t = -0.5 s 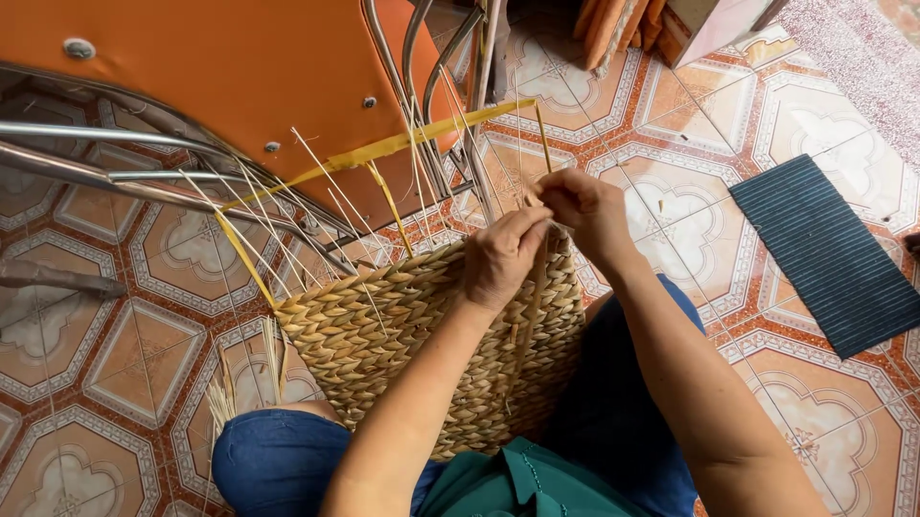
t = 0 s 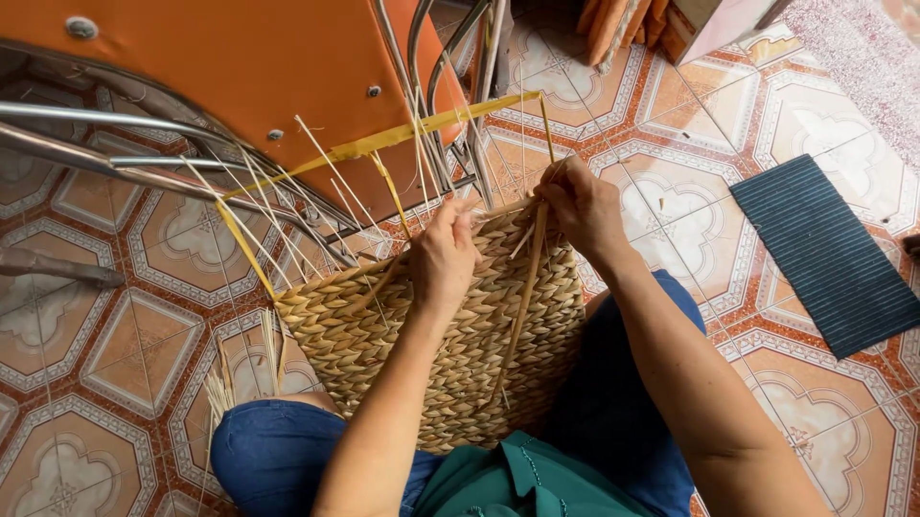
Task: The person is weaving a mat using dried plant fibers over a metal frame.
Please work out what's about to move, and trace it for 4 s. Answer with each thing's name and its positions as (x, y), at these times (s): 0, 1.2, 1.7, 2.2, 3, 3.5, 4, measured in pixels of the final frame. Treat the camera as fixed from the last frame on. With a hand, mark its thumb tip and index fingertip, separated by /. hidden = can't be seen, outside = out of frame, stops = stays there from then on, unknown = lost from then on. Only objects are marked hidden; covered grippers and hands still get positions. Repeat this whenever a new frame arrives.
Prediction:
long loose dried fiber strand: hidden hidden outside (110, 484) (400, 325) (372, 249) (449, 259)
straight tan weaving strand: (525, 299) (475, 330) stops
left hand: (478, 218)/(478, 219) outside outside/(274, 505) (110, 516)/(97, 515) (333, 404)/(337, 404) (286, 331)/(267, 287) (449, 274)/(443, 257)

